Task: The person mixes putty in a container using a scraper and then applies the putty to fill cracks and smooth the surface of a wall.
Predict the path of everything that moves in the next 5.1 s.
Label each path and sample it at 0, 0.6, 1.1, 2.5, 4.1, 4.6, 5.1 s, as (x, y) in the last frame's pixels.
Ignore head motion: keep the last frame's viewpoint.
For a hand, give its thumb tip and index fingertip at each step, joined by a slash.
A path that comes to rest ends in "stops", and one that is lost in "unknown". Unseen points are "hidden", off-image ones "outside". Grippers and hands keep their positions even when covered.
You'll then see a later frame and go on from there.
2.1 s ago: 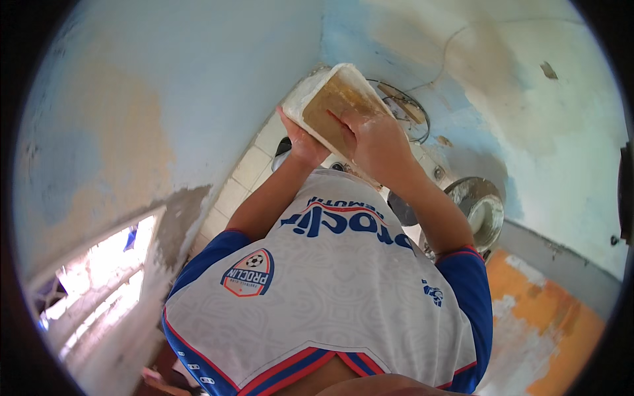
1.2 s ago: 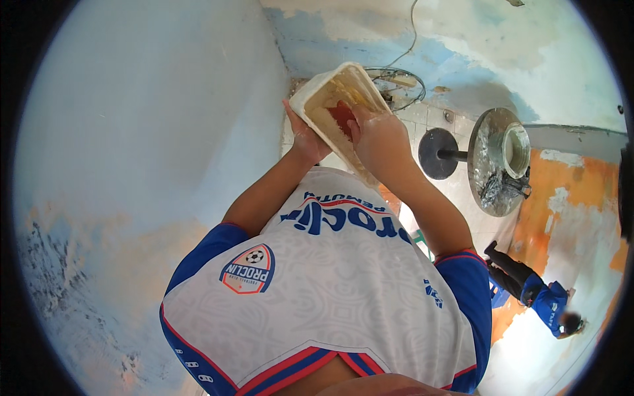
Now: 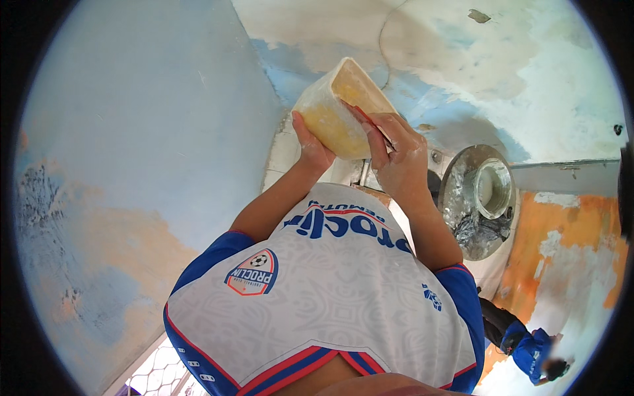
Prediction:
rectangular plastic putty container: (344, 109) (380, 126) (389, 120) (399, 127) (394, 127) (401, 145) (394, 139)
red plastic scraper: (365, 119) (414, 143) (437, 152) (453, 114) (452, 130) (451, 116) (433, 141)
left hand: (287, 113)/(331, 94) (328, 129)/(363, 111) (335, 125)/(367, 104) (343, 112)/(389, 101) (347, 115)/(387, 104) (359, 118)/(397, 115) (343, 126)/(385, 113)
right hand: (368, 128)/(370, 121) (427, 158)/(426, 150) (449, 168)/(451, 160) (477, 111)/(475, 104) (471, 142)/(473, 136) (469, 129)/(471, 123) (457, 144)/(458, 141)

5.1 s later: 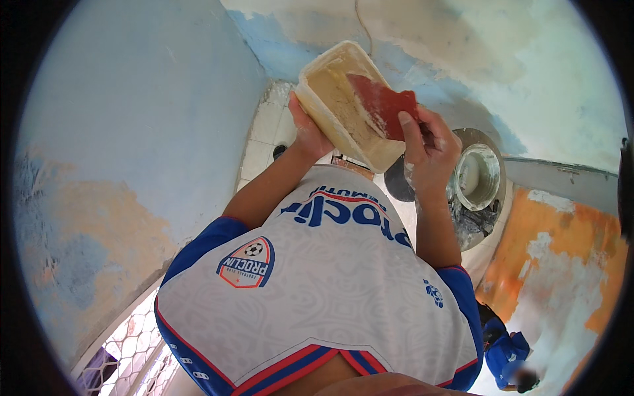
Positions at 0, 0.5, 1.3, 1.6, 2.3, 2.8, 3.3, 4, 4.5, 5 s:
rectangular plastic putty container: (349, 106) (336, 105) (279, 54) (276, 62) (260, 52) (264, 56) (260, 63) (260, 60) (266, 60) (261, 58)
red plastic scraper: (383, 107) (367, 110) (281, 66) (253, 46) (227, 46) (231, 42) (211, 50) (212, 46) (227, 40) (245, 34)
left hand: (286, 90)/(343, 77) (273, 94)/(327, 74) (220, 54)/(275, 33) (221, 47)/(272, 33) (215, 41)/(264, 31) (222, 38)/(268, 33) (221, 50)/(267, 42) (219, 51)/(263, 38) (221, 46)/(268, 36) (212, 47)/(263, 34)
right hand: (415, 113)/(417, 110) (385, 117)/(390, 110) (305, 76)/(310, 60) (272, 59)/(278, 46) (244, 50)/(247, 43) (245, 50)/(248, 47) (225, 51)/(228, 38) (223, 47)/(225, 33) (236, 43)/(238, 29) (251, 35)/(257, 22)

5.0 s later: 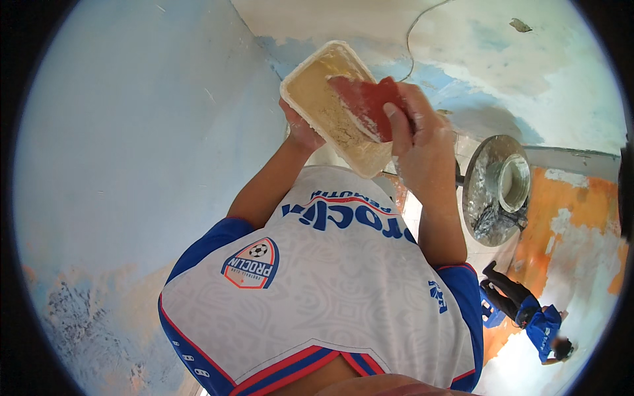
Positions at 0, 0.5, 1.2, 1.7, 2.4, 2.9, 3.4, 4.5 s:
rectangular plastic putty container: (339, 107) (339, 97) (367, 96) (413, 101) (424, 98) (429, 106) hidden (453, 129)
red plastic scraper: (369, 106) (346, 113) (402, 123) (465, 159) (471, 174) (507, 114) (499, 109) (500, 120)
left hand: (277, 95)/(332, 76) (275, 93)/(326, 71) (306, 111)/(342, 85) (359, 117)/(387, 89) (377, 120)/(399, 86) (386, 119)/(407, 87) unknown
right hand: (379, 110)/(380, 91) (367, 111)/(367, 97) (413, 150)/(410, 137) (469, 184)/(474, 177) (480, 189)/(485, 191) (526, 125)/(524, 118) (520, 98)/(513, 87) (521, 119)/(518, 110)

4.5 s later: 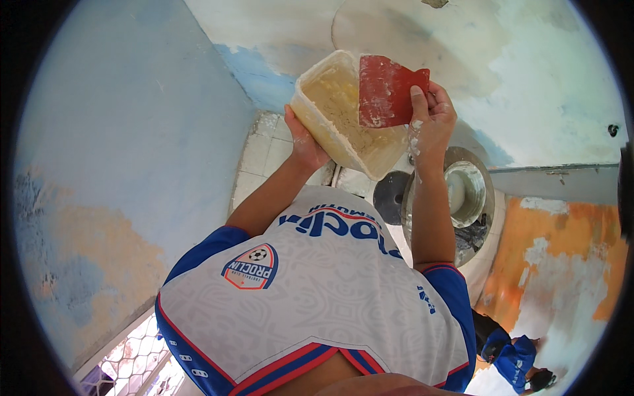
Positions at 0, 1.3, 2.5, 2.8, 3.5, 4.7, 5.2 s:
rectangular plastic putty container: (349, 114) (347, 112) (346, 96) (343, 97) (324, 102) (275, 144) (258, 158)
red plastic scraper: (390, 92) (421, 104) (421, 148) (423, 150) (413, 120) (315, 166) (306, 170)
left hand: (280, 106)/(331, 89) (286, 105)/(336, 92) (279, 99)/(323, 78) (276, 101)/(315, 78) (253, 110)/(291, 79) (218, 142)/(264, 117) unknown
right hand: (416, 87)/(416, 80) (444, 110)/(448, 103) (432, 127)/(431, 118) (435, 130)/(434, 123) (420, 91)/(417, 78) (318, 137)/(315, 125) (311, 144)/(314, 130)

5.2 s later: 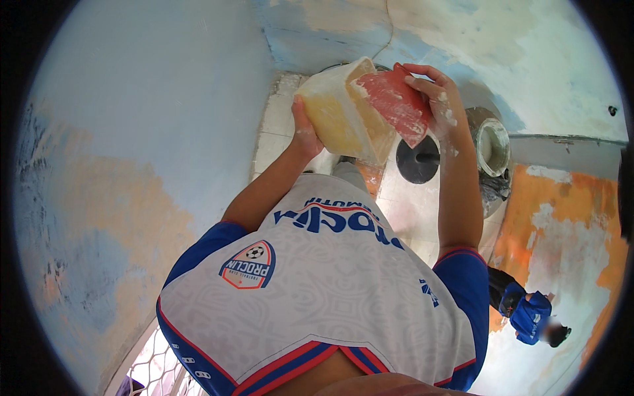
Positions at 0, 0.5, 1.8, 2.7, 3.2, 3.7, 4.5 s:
rectangular plastic putty container: (332, 94) (314, 108) (290, 118) (299, 116) (297, 129) (302, 128) (307, 126)
red plastic scraper: (397, 102) (349, 119) (332, 119) (355, 143) (352, 139) (356, 153) (345, 184)
right hand: (408, 77)/(404, 67) (358, 133)/(344, 115) (337, 151)/(321, 148) (350, 180)/(339, 181) (356, 183)/(333, 181) (378, 176)/(373, 181) (365, 201)/(358, 210)

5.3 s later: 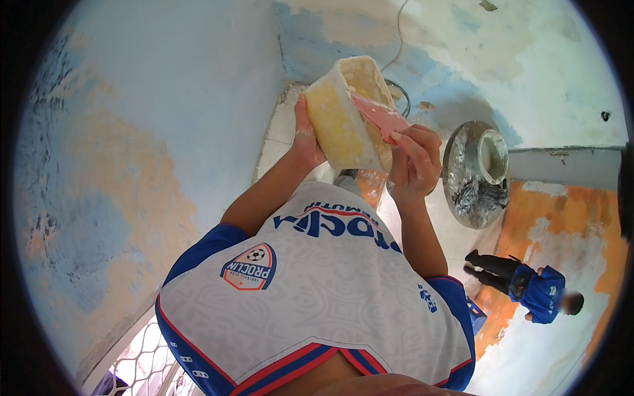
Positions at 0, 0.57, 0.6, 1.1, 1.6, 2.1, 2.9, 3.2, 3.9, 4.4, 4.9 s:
rectangular plastic putty container: (351, 115) (349, 113) (346, 112) (356, 114) (340, 90) (335, 87) (322, 69) (323, 57) (319, 61) stops
red plastic scraper: (381, 118) (402, 119) (404, 121) (433, 141) (421, 150) (457, 134) (409, 114) (425, 100) (360, 65) (325, 89) (324, 51)
left hand: (296, 94)/(345, 91) (292, 103)/(336, 95) (289, 103)/(334, 93) (293, 102)/(344, 85) (262, 106)/(304, 59) (266, 102)/(300, 58) (256, 82)/(301, 54) (254, 69)/(298, 44) (249, 57)/(302, 38) unknown
right hand: (394, 140)/(393, 135) (419, 130)/(428, 121) (421, 131)/(431, 121) (451, 118)/(449, 101) (442, 125)/(450, 103) (479, 108)/(492, 85) (406, 149)/(401, 143) (428, 128)/(430, 119) (390, 74)/(369, 57) (354, 83)/(330, 71) (350, 55)/(327, 38)

